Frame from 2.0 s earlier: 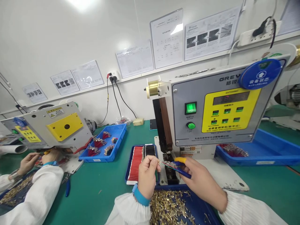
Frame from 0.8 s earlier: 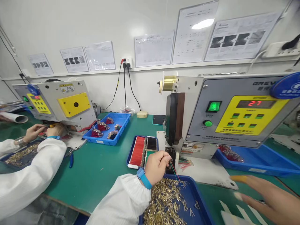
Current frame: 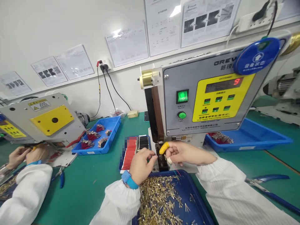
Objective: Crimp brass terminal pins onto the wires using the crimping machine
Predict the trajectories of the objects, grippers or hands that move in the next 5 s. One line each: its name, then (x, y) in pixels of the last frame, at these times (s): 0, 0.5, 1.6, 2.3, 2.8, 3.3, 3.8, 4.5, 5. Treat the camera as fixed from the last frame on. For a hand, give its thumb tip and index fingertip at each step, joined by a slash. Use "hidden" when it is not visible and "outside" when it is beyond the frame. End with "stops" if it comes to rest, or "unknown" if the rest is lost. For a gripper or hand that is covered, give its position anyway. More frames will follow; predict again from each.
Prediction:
three-wire assembly with brass pins: (162, 157) (165, 153) (158, 146) (157, 149) (158, 147) stops
short black wire: hidden hidden hidden hidden (144, 145) (153, 143) stops
left hand: (155, 156)/(156, 157) (153, 165)/(154, 167) (139, 142)/(142, 145) (140, 146)/(143, 146) (139, 144)/(143, 147) (148, 144)/(152, 144) stops
right hand: (169, 162)/(164, 156) (165, 151)/(166, 151) (162, 143)/(164, 147) stops

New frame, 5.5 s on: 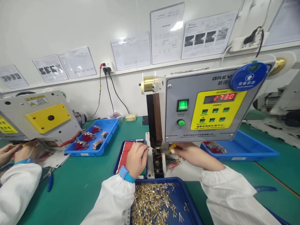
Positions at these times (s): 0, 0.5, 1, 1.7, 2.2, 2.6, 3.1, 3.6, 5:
brass terminal pin piece: hidden hidden hidden hidden hidden (160, 184) (161, 168) (161, 156) (158, 150)
bunch of short colored wires: hidden hidden hidden hidden hidden hidden hidden (127, 150) (141, 154)
left hand: (147, 149)/(150, 148) (148, 149)/(150, 149) (148, 150)/(151, 149) (148, 150)/(151, 149) (149, 150)/(152, 150) (149, 150)/(152, 150) (137, 147)/(139, 144) (126, 149)/(127, 152) (138, 154)/(140, 156)
right hand: (173, 150)/(174, 152) (181, 154)/(178, 156) (166, 192)/(166, 188) (163, 191)/(163, 194) (168, 190)/(165, 193) (165, 187)/(165, 188) (159, 171)/(164, 171) (161, 155)/(162, 155) (159, 148)/(161, 153)

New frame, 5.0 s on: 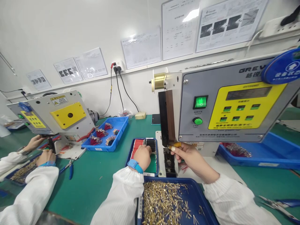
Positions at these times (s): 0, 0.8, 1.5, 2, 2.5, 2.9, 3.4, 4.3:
bunch of short colored wires: (151, 152) (152, 151) (161, 147) stops
left hand: (148, 151)/(150, 154) (147, 148)/(150, 150) (155, 146)/(160, 147) (156, 148)/(161, 148) stops

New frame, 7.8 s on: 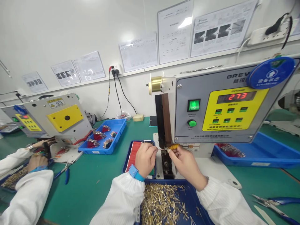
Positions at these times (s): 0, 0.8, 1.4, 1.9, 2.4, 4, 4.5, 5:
right hand: (169, 149)/(172, 155) (169, 149)/(173, 155) (169, 149)/(172, 155) (169, 149)/(173, 155) (169, 148)/(172, 155) (185, 161)/(186, 165) (195, 203)/(195, 204) (187, 207)/(183, 211)

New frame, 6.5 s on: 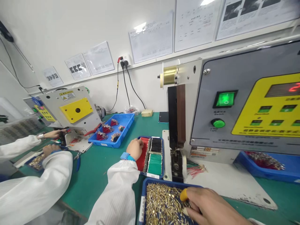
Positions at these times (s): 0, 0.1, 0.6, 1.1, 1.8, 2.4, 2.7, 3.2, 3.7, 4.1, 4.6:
bunch of short colored wires: hidden hidden (143, 144) (158, 153) stops
left hand: (140, 145)/(143, 147) (140, 146)/(143, 147) (141, 143)/(144, 146) (154, 154)/(156, 156) (154, 148)/(157, 150) (155, 145)/(157, 147) stops
right hand: (190, 206)/(195, 214) (192, 208)/(196, 215) (183, 202)/(185, 208) (184, 202)/(189, 209) (183, 199)/(185, 208) (185, 198)/(185, 207) (183, 198)/(184, 209) (187, 202)/(190, 213) (190, 200)/(193, 214) (184, 193)/(182, 199) (181, 174)/(182, 174)

